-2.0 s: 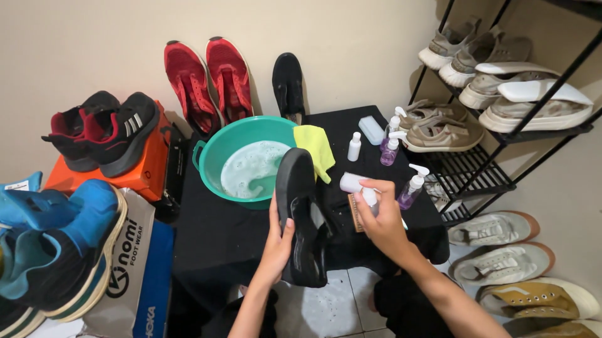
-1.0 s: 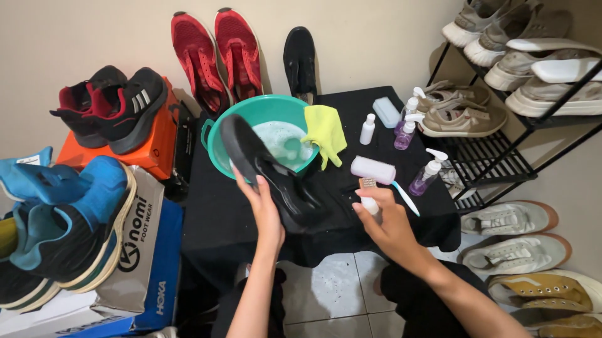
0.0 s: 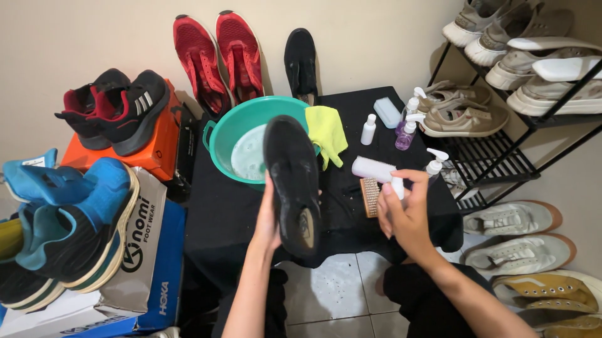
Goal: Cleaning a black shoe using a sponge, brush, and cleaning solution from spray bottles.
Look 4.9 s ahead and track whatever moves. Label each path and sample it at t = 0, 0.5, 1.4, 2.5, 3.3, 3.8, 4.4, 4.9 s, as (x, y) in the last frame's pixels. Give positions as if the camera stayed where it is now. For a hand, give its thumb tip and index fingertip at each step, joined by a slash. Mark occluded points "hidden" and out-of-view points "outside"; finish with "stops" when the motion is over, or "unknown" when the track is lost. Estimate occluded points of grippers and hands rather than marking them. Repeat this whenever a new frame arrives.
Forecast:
black canvas shoe: (293, 184) (312, 193) (364, 115) (361, 52) (349, 58) (352, 62) (354, 68) (346, 79)
small clear mist bottle: (397, 189) (394, 193) (396, 113) (381, 52) (363, 63) (367, 68) (357, 97) (352, 108)
left hand: (262, 173)/(296, 168) (290, 179)/(288, 163) (339, 209)/(335, 184) (351, 35)/(344, 45) (345, 48)/(331, 56) (353, 52)/(336, 59) (356, 80)/(338, 65) (348, 96)/(333, 86)
right hand: (393, 187)/(395, 172) (375, 194)/(396, 163) (378, 111)/(387, 103) (373, 48)/(383, 46) (356, 57)/(364, 58) (360, 67)/(359, 69) (358, 83)/(364, 76) (350, 102)/(360, 91)

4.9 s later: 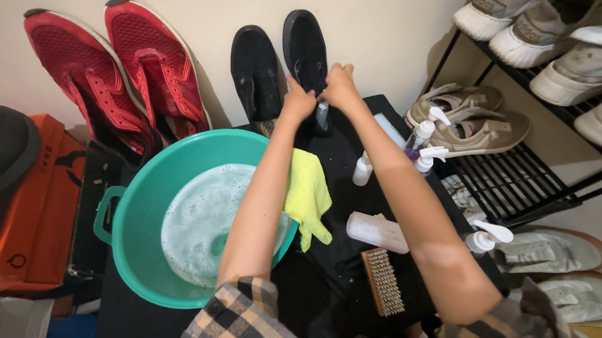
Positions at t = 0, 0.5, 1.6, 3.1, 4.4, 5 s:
small clear mist bottle: (322, 111) (320, 121) (341, 189) (382, 175) stops
wooden scrub brush: (383, 282) (383, 282) (383, 282) (331, 240) outside outside
black shoelace: hidden hidden hidden hidden (290, 244) (261, 248)
left hand: (312, 91)/(288, 77) (301, 117)/(293, 109) (292, 185)/(292, 178) (292, 233)/(284, 229) (261, 270)/(255, 276) (211, 258)/(216, 262)
right hand: (316, 100)/(330, 83) (320, 99)/(331, 94) (346, 178)/(347, 176) (333, 253)/(336, 213) (359, 191)/(346, 186) (403, 171)/(374, 179)

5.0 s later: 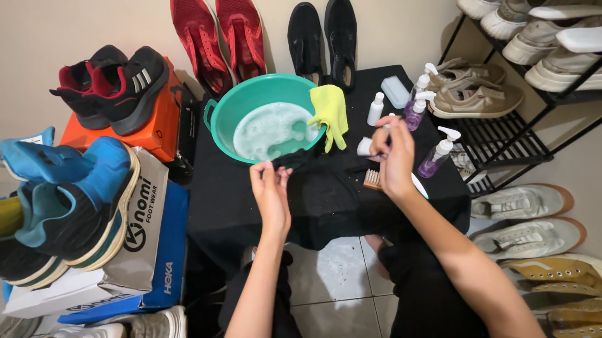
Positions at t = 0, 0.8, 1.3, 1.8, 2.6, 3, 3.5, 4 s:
black shoelace: (299, 160) (297, 130) (267, 127) (261, 133) (262, 133) (264, 136) stops
left hand: (268, 161)/(271, 165) (289, 136)/(285, 129) (248, 130)/(255, 133) (253, 137)/(248, 130) (252, 146)/(256, 121) (243, 142)/(247, 123) (243, 140)/(243, 125) (252, 139)/(253, 129)
right hand: (398, 120)/(378, 124) (304, 130)/(309, 137) (297, 119)/(296, 130) (289, 118)/(293, 123) (290, 104)/(284, 110) (292, 139)/(289, 138) (299, 142)/(296, 137) (287, 130)/(287, 134)

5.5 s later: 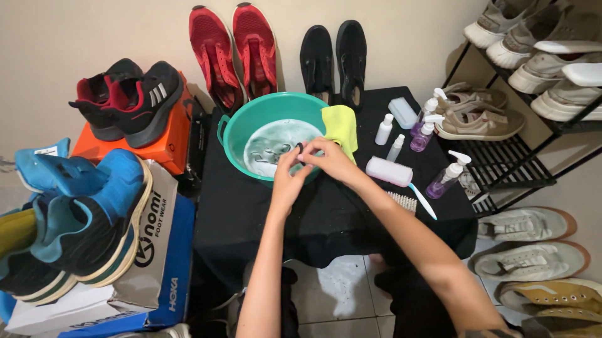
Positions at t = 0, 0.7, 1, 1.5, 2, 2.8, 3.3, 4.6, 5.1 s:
black shoelace: (293, 151) (286, 155) (290, 160) (305, 176) (314, 179) (319, 181) (324, 184) (327, 178) (325, 174)
purple trigger spray bottle: (446, 178) (446, 178) (446, 178) (426, 172) (362, 192) (360, 196) (373, 174) (370, 193) (364, 198)
left hand: (314, 167)/(303, 145) (301, 162)/(287, 155) (305, 168)/(291, 158) (320, 186)/(307, 164) (323, 197)/(315, 160) (323, 201)/(320, 165) (327, 204)/(323, 168) (334, 199)/(326, 158) (335, 190)/(320, 149)
right hand: (302, 159)/(302, 157) (413, 126)/(437, 107) (429, 149)/(476, 137) (414, 156)/(435, 144) (342, 190)/(331, 169) (343, 193)/(332, 179) (356, 174)/(361, 148) (352, 193)/(346, 172) (344, 190)/(338, 170)

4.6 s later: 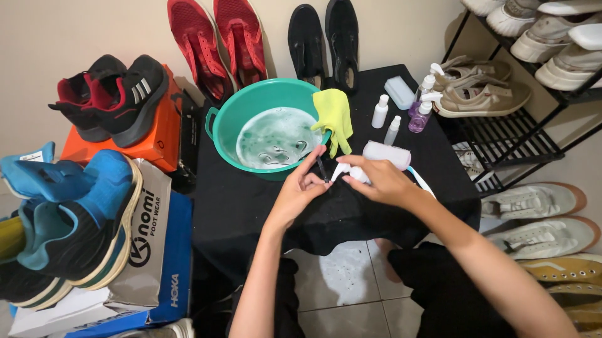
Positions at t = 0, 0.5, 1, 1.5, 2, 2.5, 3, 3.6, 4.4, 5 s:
purple trigger spray bottle: (367, 180) (360, 186) (357, 181) (361, 168) (435, 141) (436, 146) stops
pink and white sponge brush: (388, 155) (388, 155) (388, 155) (388, 155) (388, 155) (388, 155) (388, 155) (376, 155) (323, 177) (313, 179)
right hand: (348, 180)/(341, 159) (340, 178)/(332, 158) (340, 172)/(334, 151) (346, 163)/(346, 140) (434, 120)/(435, 119) (426, 129)/(467, 107) (390, 200)/(388, 174) (390, 167)/(392, 143) (332, 191)/(326, 160) (332, 191)/(326, 163)

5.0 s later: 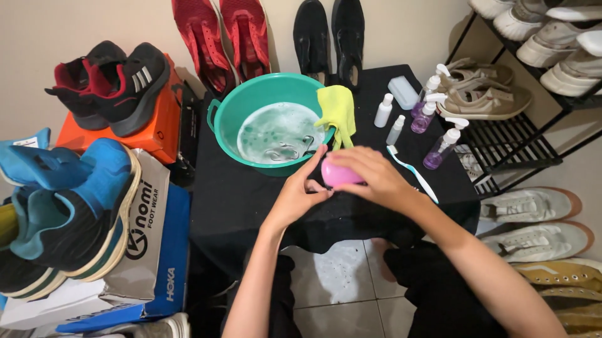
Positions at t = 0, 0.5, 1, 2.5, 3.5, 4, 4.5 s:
pink and white sponge brush: (344, 172) (351, 173) (347, 167) (347, 173) (364, 151) (372, 149) (350, 172)
left hand: (331, 196)/(324, 147) (335, 196)/(323, 147) (337, 195)/(325, 147) (334, 200)/(326, 145) (333, 200)/(325, 147) (327, 189)/(329, 162) (332, 190)/(324, 149)
right hand: (335, 189)/(331, 160) (339, 189)/(336, 161) (338, 184)/(334, 157) (344, 190)/(335, 162) (353, 167)/(353, 140) (366, 148)/(379, 120) (345, 188)/(340, 160)

